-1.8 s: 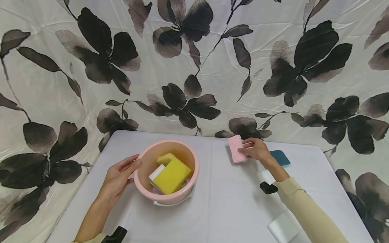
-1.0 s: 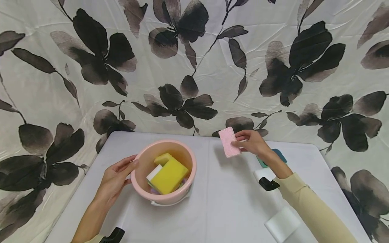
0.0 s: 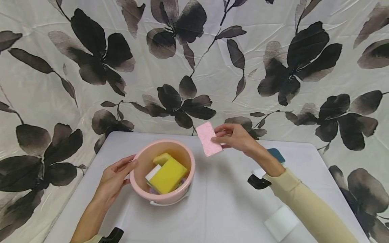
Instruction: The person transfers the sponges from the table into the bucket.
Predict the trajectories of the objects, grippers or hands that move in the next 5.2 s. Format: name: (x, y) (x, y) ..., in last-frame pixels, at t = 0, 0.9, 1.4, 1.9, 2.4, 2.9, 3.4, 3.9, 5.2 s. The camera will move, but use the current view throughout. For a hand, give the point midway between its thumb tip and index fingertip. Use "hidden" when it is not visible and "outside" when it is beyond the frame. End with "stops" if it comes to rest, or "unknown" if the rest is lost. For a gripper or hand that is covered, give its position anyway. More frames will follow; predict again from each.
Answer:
pink sponge: (209, 138) (180, 152) (165, 166) (154, 174) stops
right hand: (208, 136) (179, 147) (163, 160) (151, 168) (150, 164) (164, 154) (182, 151) (201, 150) (250, 159)

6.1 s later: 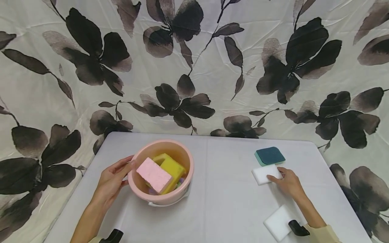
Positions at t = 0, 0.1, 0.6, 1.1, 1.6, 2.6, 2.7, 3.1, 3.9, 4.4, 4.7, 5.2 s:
white sponge: (266, 174) (267, 174) (266, 173) (259, 165) (248, 158) (217, 146) (214, 145) (200, 143) (180, 147) (176, 149) (176, 151) (179, 153)
right hand: (267, 171) (267, 171) (268, 166) (263, 158) (253, 152) (222, 139) (218, 138) (205, 135) (177, 139) (171, 144) (171, 150) (171, 153)

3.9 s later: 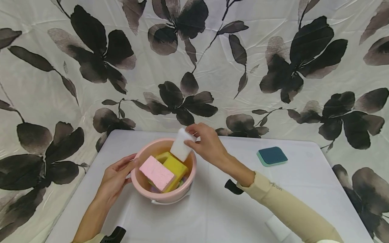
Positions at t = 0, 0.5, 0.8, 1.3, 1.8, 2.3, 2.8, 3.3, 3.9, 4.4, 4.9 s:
white sponge: (183, 145) (179, 148) (179, 149) (182, 151) (184, 155) stops
white sponge: (278, 228) (278, 228) (278, 228) (278, 228) (278, 228) (278, 228) (278, 228) (278, 228) (278, 228) (278, 228) (292, 223)
right hand: (180, 137) (175, 142) (174, 148) (174, 151) (191, 149) (210, 152) (227, 155) (247, 162) (264, 178) (274, 195) (275, 208)

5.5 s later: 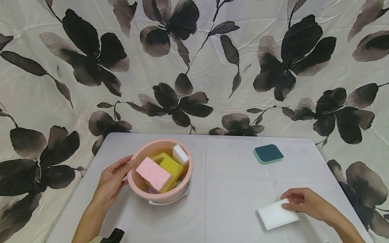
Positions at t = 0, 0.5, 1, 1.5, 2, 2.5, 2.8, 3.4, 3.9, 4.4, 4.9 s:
white sponge: (278, 214) (268, 197) (255, 178) (239, 160) (217, 150) (193, 142) (179, 140) (163, 142) (161, 145) (162, 150) (164, 149)
right hand: (274, 200) (268, 185) (260, 169) (245, 155) (225, 144) (201, 136) (186, 134) (166, 134) (162, 136) (159, 141) (167, 134)

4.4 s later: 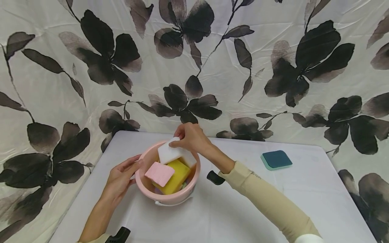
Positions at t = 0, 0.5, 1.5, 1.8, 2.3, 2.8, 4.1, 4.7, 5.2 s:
right hand: (168, 142) (176, 135) (215, 140) (226, 142) (242, 146) (259, 146) (280, 159) (277, 156) (274, 150)

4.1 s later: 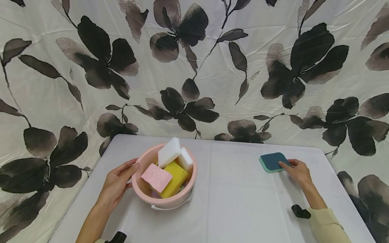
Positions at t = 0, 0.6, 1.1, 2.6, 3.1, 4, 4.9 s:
teal scouring sponge: (274, 162) (271, 163) (267, 158) (231, 145) (207, 147) (161, 156) (152, 167)
right hand: (279, 161) (275, 158) (272, 152) (238, 136) (215, 137) (167, 144) (151, 153)

